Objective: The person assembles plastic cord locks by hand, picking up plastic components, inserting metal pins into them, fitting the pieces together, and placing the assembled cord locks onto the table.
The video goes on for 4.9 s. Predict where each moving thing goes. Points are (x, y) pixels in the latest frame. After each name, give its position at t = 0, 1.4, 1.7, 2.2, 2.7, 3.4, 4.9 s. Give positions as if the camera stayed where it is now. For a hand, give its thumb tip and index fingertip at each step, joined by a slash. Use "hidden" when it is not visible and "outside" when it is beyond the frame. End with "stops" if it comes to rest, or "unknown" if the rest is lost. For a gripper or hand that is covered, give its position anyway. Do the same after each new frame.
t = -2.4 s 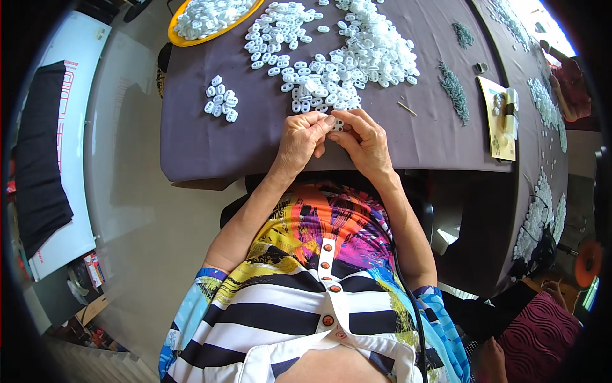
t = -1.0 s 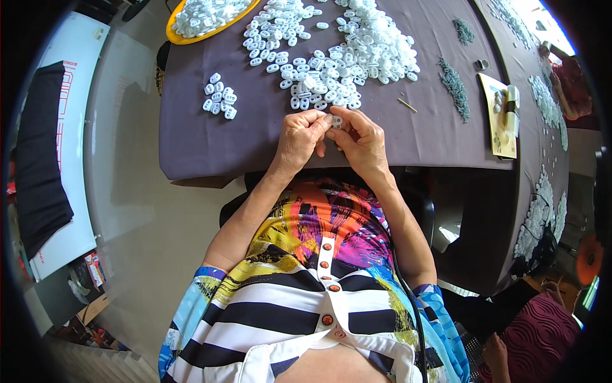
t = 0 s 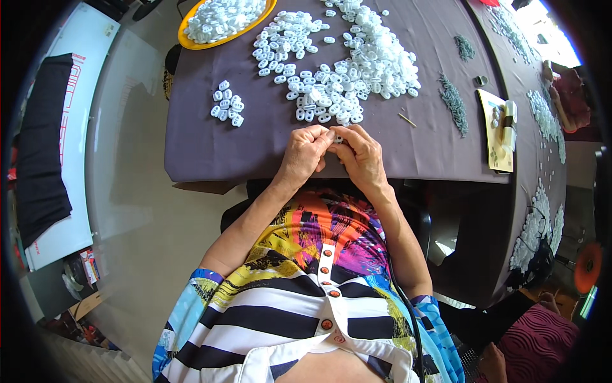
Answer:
white plastic cord lock: (338, 138) (282, 122) (248, 120) (249, 117) stops
white plastic cord lock piece: hidden hidden hidden hidden hidden (344, 125) (351, 147)
small metal spring pin: hidden hidden hidden hidden hidden (422, 108) (354, 142)
left hand: (333, 131)/(334, 144) (277, 116)/(278, 127) (248, 116)/(250, 123) (258, 109)/(255, 102) (343, 133)/(345, 125) (342, 128)/(338, 127) (348, 140)/(347, 132)
right hand: (334, 146)/(334, 131) (442, 100)/(441, 97) (439, 92)/(439, 91) (439, 92)/(439, 93) (435, 105)/(434, 100) (426, 113)/(427, 105) (360, 142)/(354, 125)

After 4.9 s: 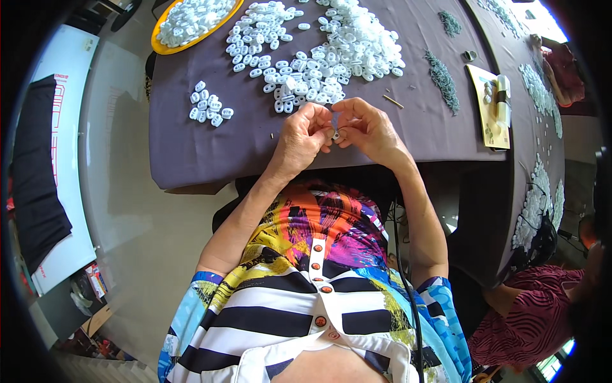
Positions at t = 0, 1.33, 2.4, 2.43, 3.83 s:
white plastic cord lock piece: (336, 135) (332, 134) (348, 115) (352, 109) (343, 115)
small metal spring pin: (338, 130) (333, 129) (332, 121) stops
right hand: (344, 129)/(336, 112) (338, 132)/(334, 115) (341, 115)/(337, 112) stops

